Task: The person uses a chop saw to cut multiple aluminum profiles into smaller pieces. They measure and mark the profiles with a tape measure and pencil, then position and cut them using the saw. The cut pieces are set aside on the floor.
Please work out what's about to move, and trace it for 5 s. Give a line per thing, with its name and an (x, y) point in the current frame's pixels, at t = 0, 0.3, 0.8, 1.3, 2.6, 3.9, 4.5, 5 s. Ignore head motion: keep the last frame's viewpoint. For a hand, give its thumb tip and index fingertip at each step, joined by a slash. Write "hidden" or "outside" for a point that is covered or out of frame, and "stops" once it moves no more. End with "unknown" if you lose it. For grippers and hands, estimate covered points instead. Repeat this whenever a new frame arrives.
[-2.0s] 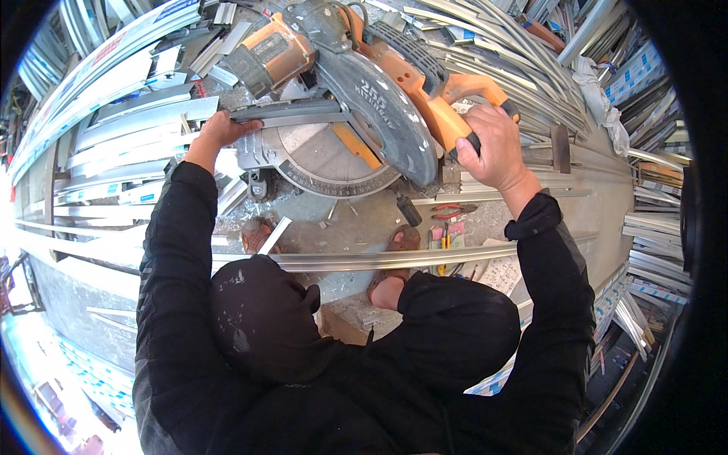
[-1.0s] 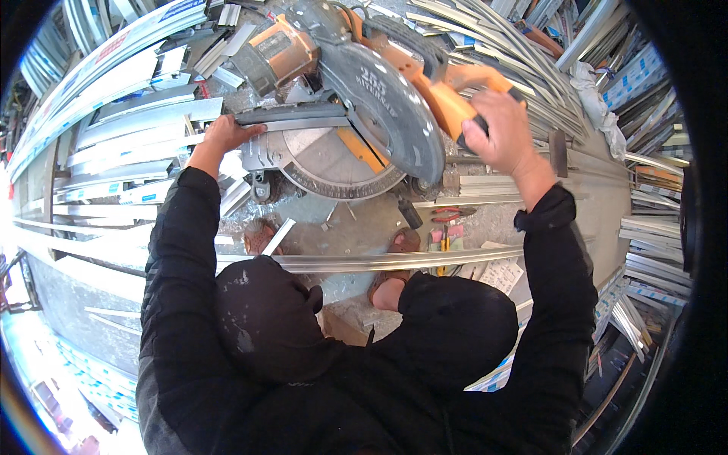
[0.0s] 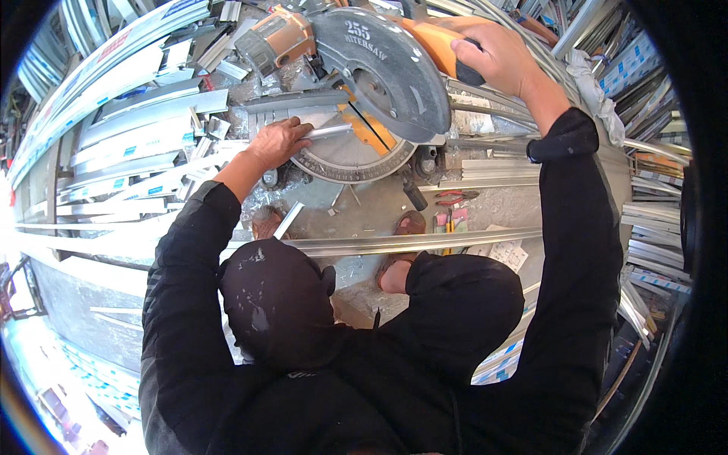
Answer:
orange and grey miter saw: (362, 80) (369, 83) (378, 85) (381, 83) (368, 84) (364, 88) (360, 84) (361, 83)
short thin aluminum strip: (253, 146) (289, 189) (358, 211) (363, 206) (195, 310) (116, 307) stops
short thin aluminum strip: (284, 225) (284, 225) hidden hidden hidden (231, 300) (211, 178) (246, 120)
left hand: (309, 142)/(309, 128) (326, 167)/(313, 165) (368, 162)/(364, 176) (372, 157)/(368, 170) (286, 223)/(278, 210) (228, 311)/(222, 311) (211, 184)/(194, 185) (250, 119)/(235, 117)
right hand: (455, 48)/(458, 42) (451, 47)/(452, 45) (441, 41)/(458, 48) (441, 41)/(458, 49) (467, 29)/(460, 15) (463, 32)/(458, 26) (459, 38)/(464, 38) (463, 47)/(469, 42)

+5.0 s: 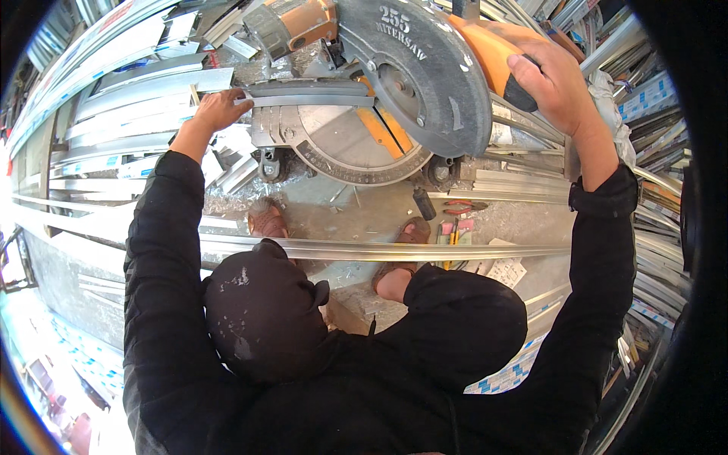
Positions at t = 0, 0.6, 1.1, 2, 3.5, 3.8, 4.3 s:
short thin aluminum strip: (250, 102) (257, 100) (259, 99) (261, 99) (238, 123) (249, 128) (270, 182)
left hand: (254, 103)/(239, 98) (257, 101)/(245, 99) (256, 100)/(246, 99) (257, 100)/(247, 100) (241, 129)/(237, 117) (310, 126)/(312, 106) (341, 162)/(329, 164)
right hand: (512, 61)/(515, 55) (503, 109)/(514, 104) (494, 142)/(504, 135) (491, 146)/(501, 136) (509, 60)/(516, 62) (508, 60)/(512, 57) (501, 56)/(492, 43)

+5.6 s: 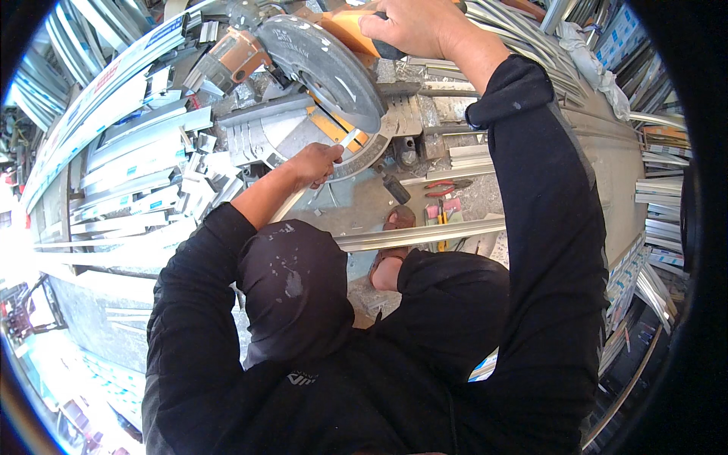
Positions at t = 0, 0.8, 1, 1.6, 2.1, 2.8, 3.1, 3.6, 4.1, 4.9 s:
orange and grey miter saw: (316, 80) (320, 87) (328, 80) (353, 56) (314, 82) stops
short thin aluminum strip: (290, 201) (223, 205) (160, 300) (156, 338) (177, 320) hidden hidden hidden hidden (151, 337)
long thin aluminum strip: hidden hidden hidden hidden hidden (556, 267) (556, 267) (549, 276) (539, 297) (152, 417)
left hand: (341, 149)/(340, 165) (307, 175)/(295, 177) (225, 240)/(220, 232) (199, 328)/(200, 322) (184, 319)/(182, 315) (295, 278)/(285, 278) (303, 278)/(291, 280) (301, 283)/(290, 284) (295, 282)/(287, 280) (168, 383)/(164, 370)
right hand: (365, 26)/(397, 29) (382, 19)/(379, 9) (410, 2)/outside outside (490, 52)/(486, 42) (489, 307)/(486, 307) (515, 282)/(518, 283) (487, 296)/(486, 303) (496, 308)/(487, 311) (250, 416)/(227, 394)

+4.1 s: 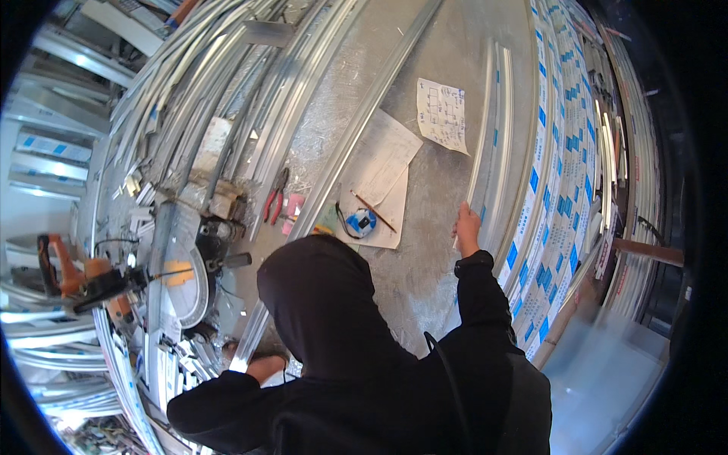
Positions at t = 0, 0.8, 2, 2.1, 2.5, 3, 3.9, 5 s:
orange and grey miter saw: (131, 282) (131, 282) (131, 282) (131, 282) (151, 290) (150, 298) (153, 293) (149, 285)
long thin aluminum strip: (480, 146) outside (190, 417) (190, 415) (189, 407) (196, 405) (202, 406) (203, 414)
left hand: (287, 364)/(286, 365) outside (204, 402)/(192, 396) (203, 398)/(195, 391) (197, 387)/(193, 380) (198, 379)/(195, 373) (203, 383)/(201, 379) (214, 398)/(210, 393)
right hand: (463, 202)/(459, 214) outside (243, 251)/(247, 238) (237, 256)/(248, 243) (225, 259)/(247, 257) (229, 286)/(246, 289) (227, 297)/(243, 303) (209, 251)/(209, 243)

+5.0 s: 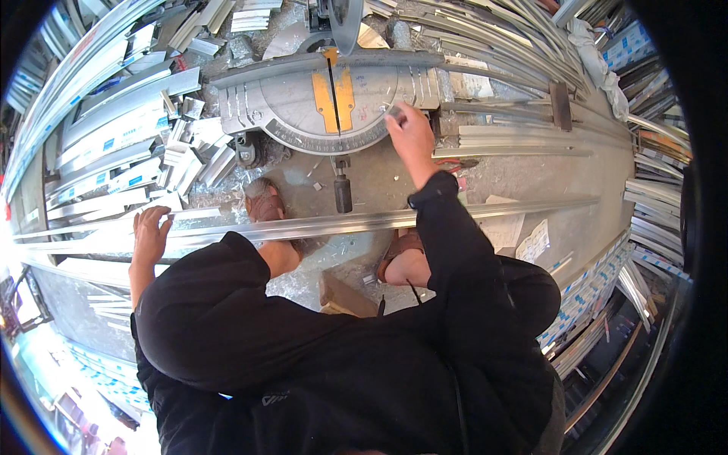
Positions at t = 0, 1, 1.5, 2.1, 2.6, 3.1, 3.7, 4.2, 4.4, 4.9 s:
long thin aluminum strip: (127, 224) (184, 178) (319, 160) (350, 147) (408, 141) stops
blue tape measure: (463, 241) (463, 241) (463, 241) (463, 241) (461, 244) (417, 238) (420, 240) (224, 212) (240, 222) (190, 196)
red pencil: hidden hidden hidden (474, 240) (474, 240) (470, 235) (457, 197) (473, 164) (477, 155) (485, 136)
left hand: (169, 222)/(168, 212) (228, 169)/(220, 160) (211, 181)/(201, 172) (231, 165)/(229, 153) (360, 214)/(371, 203) (418, 218)/(424, 227) (468, 223)/(440, 195) (258, 204)/(249, 205) (269, 207)/(264, 213) (188, 177)/(176, 147)
right hand: (392, 121)/(397, 115) (436, 180)/(433, 185) (445, 157)/(437, 163) (507, 212)/(507, 218) (451, 252)/(471, 237) (467, 246)/(473, 245) (449, 222)/(435, 206) (532, 191)/(531, 195) (508, 181)/(503, 184) (467, 138)/(462, 146)

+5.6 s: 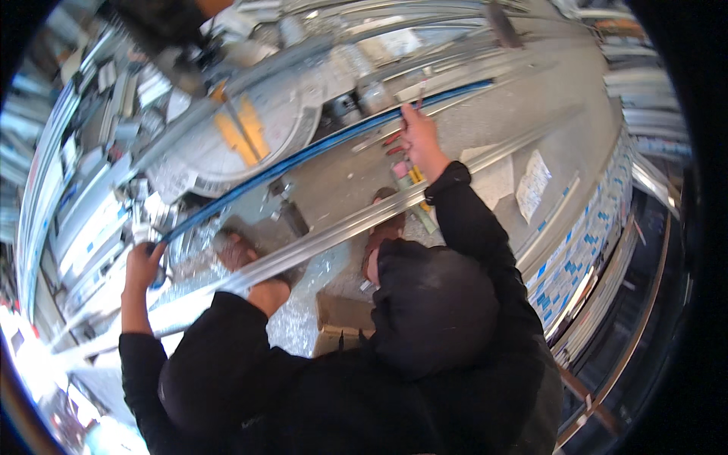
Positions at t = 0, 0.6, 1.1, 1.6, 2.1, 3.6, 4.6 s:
long thin aluminum strip: (307, 148) (288, 184) (277, 187) (280, 183) (286, 180) (375, 143) (240, 112)
blue tape measure: (154, 271) (221, 243) (223, 243) (223, 243) (223, 243) (447, 219) (439, 224)
red pencil: (419, 105) (384, 147) (361, 159) (355, 158) (355, 152) (458, 204) hidden
left hand: (164, 244)/(155, 248) (235, 205)/(225, 215) (231, 203)/(225, 214) (230, 203)/(224, 215) (229, 209)/(225, 213) (415, 214)/(414, 199) (162, 182)/(153, 197)
right hand: (404, 107)/(403, 118) (355, 143)/(340, 150) (323, 163)/(317, 159) (320, 166)/(320, 165) (325, 166)/(324, 167) (452, 213)/(450, 214) (364, 73)/(367, 44)

